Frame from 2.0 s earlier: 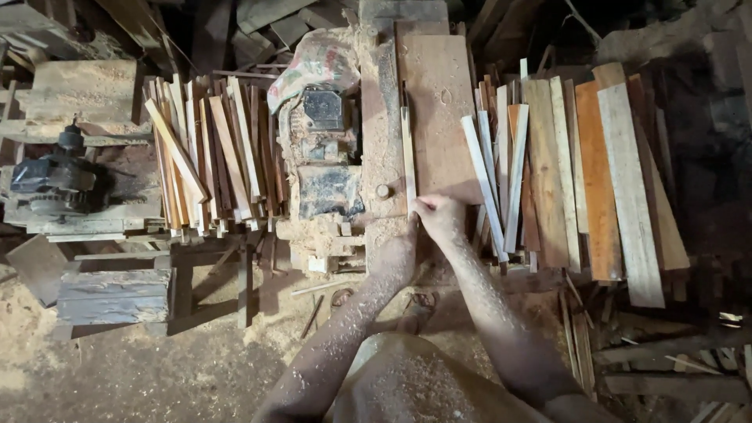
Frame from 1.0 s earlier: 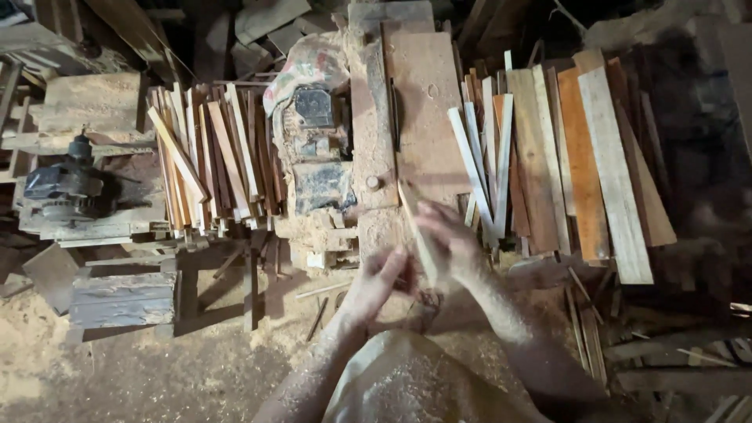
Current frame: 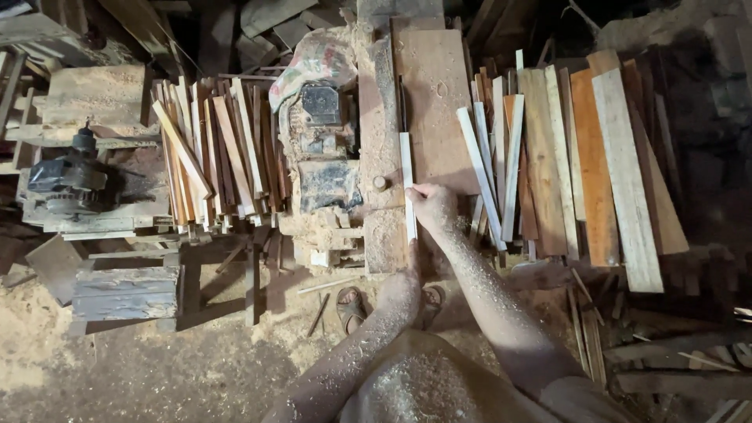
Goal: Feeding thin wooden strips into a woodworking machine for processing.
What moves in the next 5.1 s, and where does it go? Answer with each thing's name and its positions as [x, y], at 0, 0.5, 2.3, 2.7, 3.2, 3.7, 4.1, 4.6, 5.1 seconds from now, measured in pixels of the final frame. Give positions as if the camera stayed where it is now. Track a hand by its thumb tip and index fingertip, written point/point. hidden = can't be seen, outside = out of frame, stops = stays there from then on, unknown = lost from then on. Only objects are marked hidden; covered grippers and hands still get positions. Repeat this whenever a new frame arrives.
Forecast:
thin pale wooden strip: [409, 197] [406, 166] [440, 187] [469, 165] [447, 153] [235, 164] [179, 143] hidden hidden
bunch of whitish wooden strips: [493, 173] [493, 173] [493, 173] [485, 154] [466, 144] [267, 157] [214, 130] [217, 150] [217, 150]
left hand: [413, 288]/[413, 244] [411, 252]/[412, 218] [454, 245]/[447, 241] [478, 222]/[467, 225] [455, 219]/[451, 214] [263, 215]/[264, 214] [212, 186]/[188, 175] [242, 213]/[239, 204] [448, 232]/[445, 219]
right hand: [402, 191]/[409, 186] [401, 194]/[408, 189] [509, 277]/[500, 268] [469, 213]/[498, 204] [451, 204]/[471, 206] [264, 203]/[289, 200] [202, 178]/[227, 161] [244, 195]/[244, 185] [476, 203]/[484, 193]

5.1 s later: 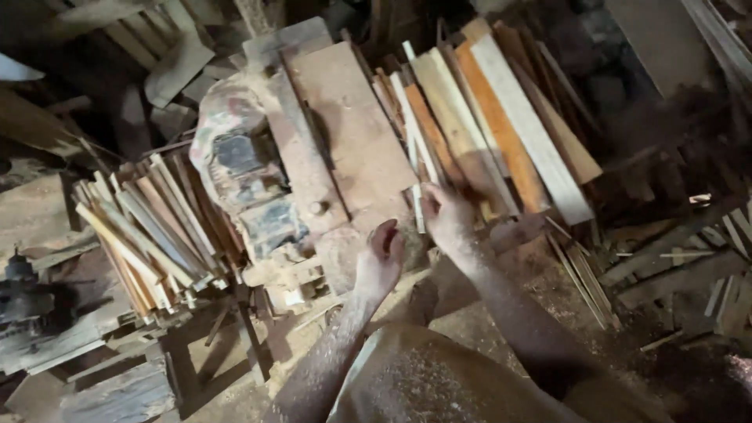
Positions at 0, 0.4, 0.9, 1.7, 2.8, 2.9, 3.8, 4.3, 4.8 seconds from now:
yellowish wooden plank: [452, 127] [452, 127] [454, 131] [417, 156] [366, 233] [365, 233] [358, 204] [348, 193] [336, 168]
left hand: [399, 235]/[394, 223] [461, 206]/[453, 199] [478, 201]/[471, 195] [445, 234]/[430, 219] [412, 306]/[396, 295] [414, 318]/[391, 298] [390, 286]/[382, 248] [397, 285]/[368, 237] [379, 252]/[357, 206]
right hand: [417, 198]/[421, 186] [460, 181]/[464, 181] [464, 129]/[467, 134] [429, 152]/[432, 160] [359, 228]/[363, 220] [360, 227]/[364, 219] [353, 194]/[358, 187] [361, 214]/[365, 205] [351, 187]/[355, 180]

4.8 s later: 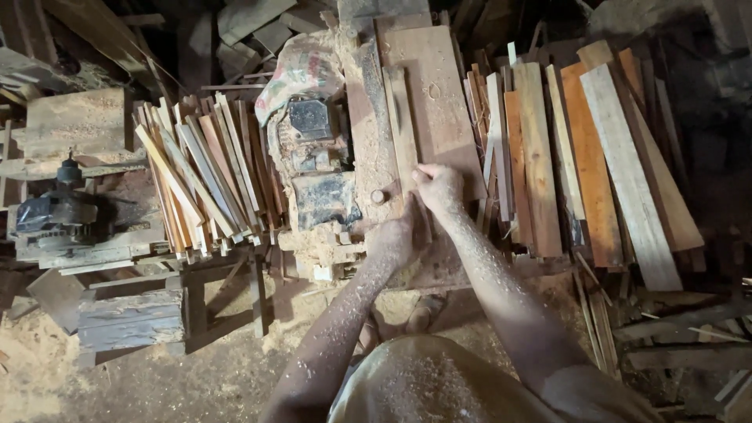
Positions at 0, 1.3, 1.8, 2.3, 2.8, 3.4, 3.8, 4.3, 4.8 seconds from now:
yellowish wooden plank: [405, 150] [436, 254] [420, 235] [414, 212] [412, 187] [408, 153] [421, 216] [496, 203] [439, 255]
narrow yellowish wooden strip: hidden hidden hidden hidden hidden hidden hidden [461, 177] [471, 164]
left hand: [426, 248]/[416, 195] [446, 328]/[444, 320] [451, 339]/[438, 313] [432, 322]/[427, 272] [442, 287]/[419, 235] [427, 251]/[415, 197] [437, 301]/[426, 284] [486, 269]/[468, 263] [454, 313]/[448, 313]
right hand: [411, 173]/[416, 167] [430, 227]/[434, 216] [412, 218]/[420, 210] [407, 195]/[414, 189] [409, 201]/[415, 194] [406, 183]/[416, 177] [425, 241]/[437, 245] [498, 211]/[506, 198] [432, 254]/[437, 247]

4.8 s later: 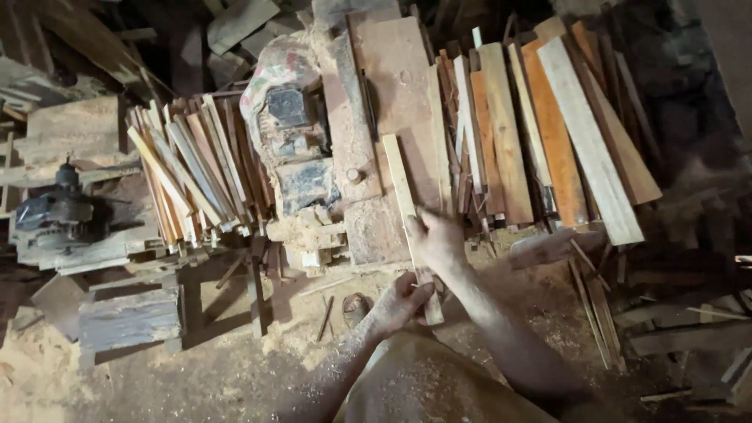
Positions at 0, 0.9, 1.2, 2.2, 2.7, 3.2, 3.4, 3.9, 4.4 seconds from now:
yellowish wooden plank: [411, 226] [390, 193] [385, 176] [376, 128] [405, 248] [404, 211] [392, 213] [390, 200] [384, 171]
left hand: [429, 281]/[425, 284] [411, 278]/[400, 247] [407, 273]/[397, 223] [393, 211]/[388, 175] [411, 295]/[416, 315] [419, 294]/[417, 289] [418, 308]/[412, 293] [410, 292]/[404, 264] [395, 258]/[397, 222]
right hand: [404, 224]/[410, 218] [371, 173]/[378, 174] [371, 155]/[375, 158] [383, 156]/[388, 153] [409, 259]/[402, 226] [398, 189]/[397, 188] [385, 199]/[392, 194] [379, 185]/[387, 180] [374, 157]/[382, 153]

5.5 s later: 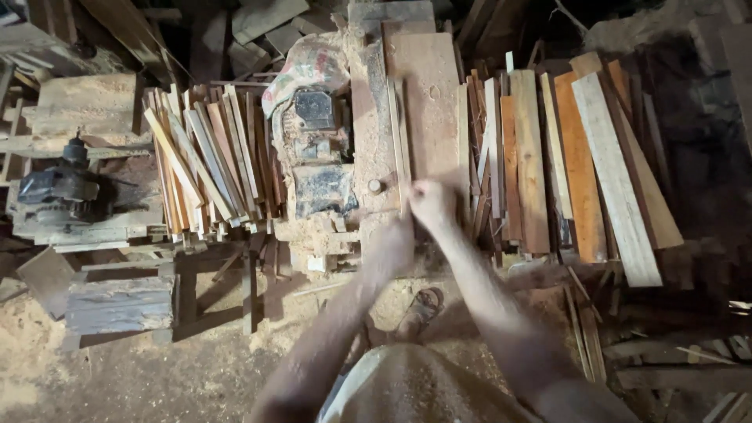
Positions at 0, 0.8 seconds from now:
yellowish wooden plank: [399, 155] [451, 173]
left hand: [411, 236]/[409, 221] [460, 251]/[446, 241]
right hand: [403, 192]/[409, 190] [450, 217]/[460, 201]

